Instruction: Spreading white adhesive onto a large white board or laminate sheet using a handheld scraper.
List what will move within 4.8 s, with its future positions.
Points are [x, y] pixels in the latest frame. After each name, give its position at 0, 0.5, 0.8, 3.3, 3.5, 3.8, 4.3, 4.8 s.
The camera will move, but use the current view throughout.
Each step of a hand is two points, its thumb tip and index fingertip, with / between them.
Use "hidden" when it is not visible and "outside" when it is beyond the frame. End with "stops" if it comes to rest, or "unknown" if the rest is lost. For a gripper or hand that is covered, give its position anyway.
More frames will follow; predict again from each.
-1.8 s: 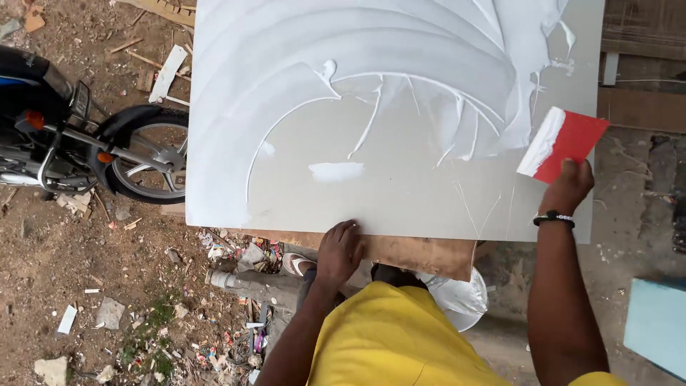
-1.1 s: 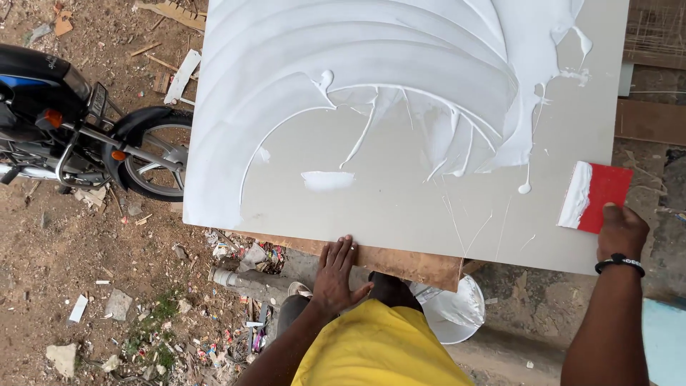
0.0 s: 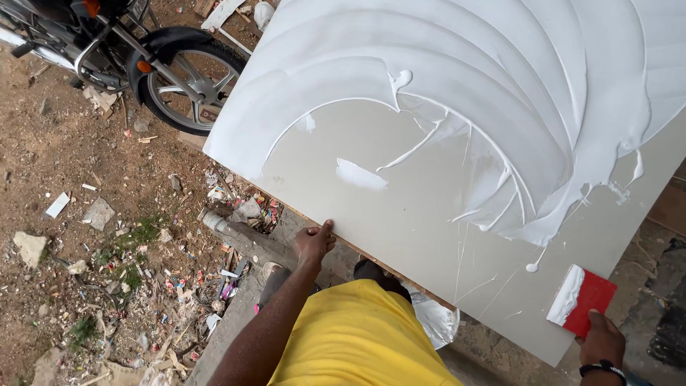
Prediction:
red plastic scraper: [582, 301] [622, 305] [616, 304] hidden hidden [679, 307] [582, 152] [439, 75]
large white laminate sheet: [461, 145] [444, 161] [453, 177] [552, 125] [541, 131] [451, 171] [437, 169] [401, 148]
left hand: [329, 223]/[323, 231] [342, 219]/[336, 227] [332, 215]/[335, 219] [378, 97]/[406, 94] [377, 115]/[390, 112] [328, 208]/[343, 204] [335, 229]/[336, 229] [289, 253]/[295, 250]
right hand: [594, 310]/[588, 311] [642, 290]/[631, 285] [633, 317]/[622, 312] unknown

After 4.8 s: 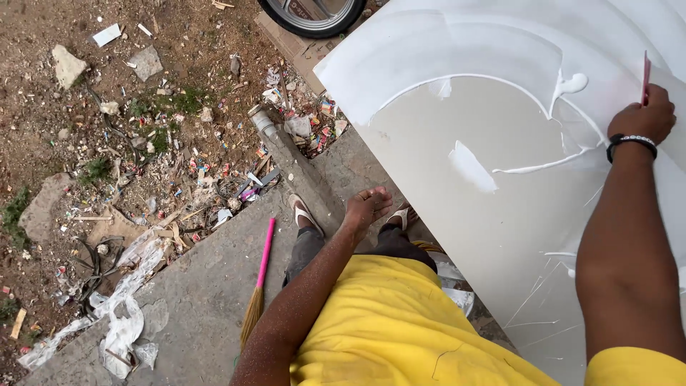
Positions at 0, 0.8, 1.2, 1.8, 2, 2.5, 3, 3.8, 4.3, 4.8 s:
red plastic scraper: [645, 77] [372, 127] [582, 149] [402, 91] [356, 129] [437, 120] [314, 68] [309, 124] [485, 65] [418, 151]
left hand: [381, 191]/[384, 191] [213, 265]/[207, 270] [263, 228]/[264, 225] [279, 247]/[278, 246] [261, 248]/[258, 248] [236, 247]/[235, 248] [252, 231]/[253, 232] [329, 158]/[343, 158] [314, 160]/[332, 164] [305, 134]/[333, 140]
right hand: [640, 108]/[645, 91] [390, 152]/[376, 129] [571, 173]/[588, 154] [412, 118]/[412, 97] [374, 152]/[368, 131] [427, 140]/[438, 121] [327, 89]/[323, 67] [332, 134]/[317, 121] [497, 94]/[491, 71] [441, 175]/[428, 152]

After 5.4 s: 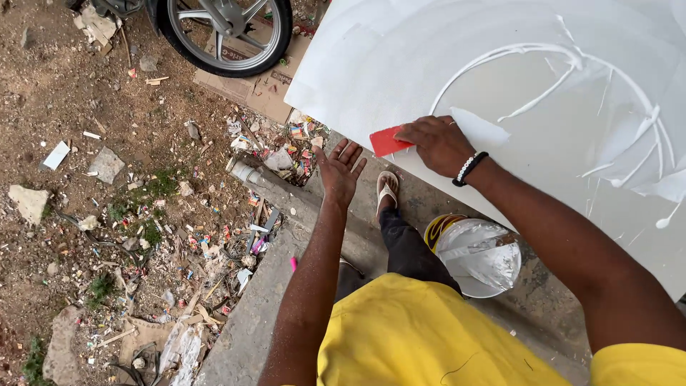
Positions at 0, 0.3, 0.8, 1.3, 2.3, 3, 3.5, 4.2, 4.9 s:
red plastic scraper: [390, 140] [441, 183] [617, 30] [438, 224] [498, 101] [534, 275] [633, 335] outside outside
large white laminate sheet: [509, 107] [509, 107] [509, 107] [509, 107] [509, 107] [509, 107] [509, 107] [509, 107] [627, 104]
left hand: [314, 149]/[346, 143] [324, 165]/[357, 158] [341, 149]/[371, 145] [331, 173]/[369, 163] [365, 156]/[404, 153] [343, 267]/[380, 260] [384, 282]/[420, 279] [579, 281]/[582, 275] [659, 294]/[640, 288]
right hand: [420, 147]/[400, 135] [472, 197]/[452, 182] [628, 57]/[624, 35] [466, 232]/[447, 217] [526, 118]/[510, 100] [557, 293]/[546, 280] [624, 346]/[631, 337] outside outside

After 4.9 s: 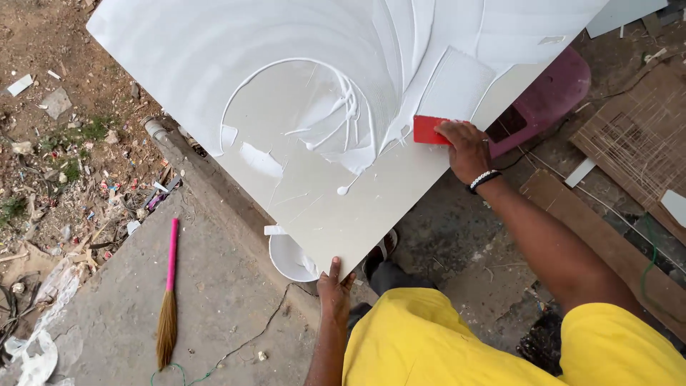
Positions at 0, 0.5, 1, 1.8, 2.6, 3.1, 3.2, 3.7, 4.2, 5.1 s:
red plastic scraper: [432, 130] [494, 41] [524, 79] [579, 4] [506, 61] [462, 22] [437, 61] [504, 0] [345, 6] [318, 217]
large white laminate sheet: [338, 91] [366, 90] [399, 54] [415, 45] [422, 55] [416, 51] [414, 56] [375, 57] [328, 78] [333, 83]
left hand: [334, 260]/[338, 260] [415, 224]/[415, 220] [412, 178]/[418, 175] [421, 171]/[426, 173] [421, 169]/[424, 171] [419, 182]/[422, 180] [408, 195]/[414, 190] [326, 270]/[330, 257] [332, 249]/[335, 250] [332, 252]/[339, 251]
right hand: [453, 144]/[438, 128] [510, 70]/[496, 53] [551, 86]/[538, 69] [591, 29]/[587, 1] [522, 85]/[512, 57] [475, 52]/[464, 26] [451, 83]/[442, 55] [508, 29]/[507, 4] [355, 28]/[359, 14] [345, 221]/[320, 207]

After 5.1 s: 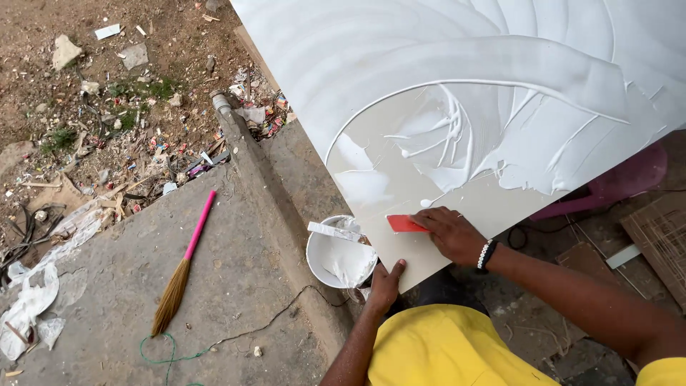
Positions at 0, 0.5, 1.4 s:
red plastic scraper: [406, 223] [547, 64] [397, 247]
right hand: [433, 235]/[413, 214] [542, 89]/[548, 70] [424, 253]/[408, 233]

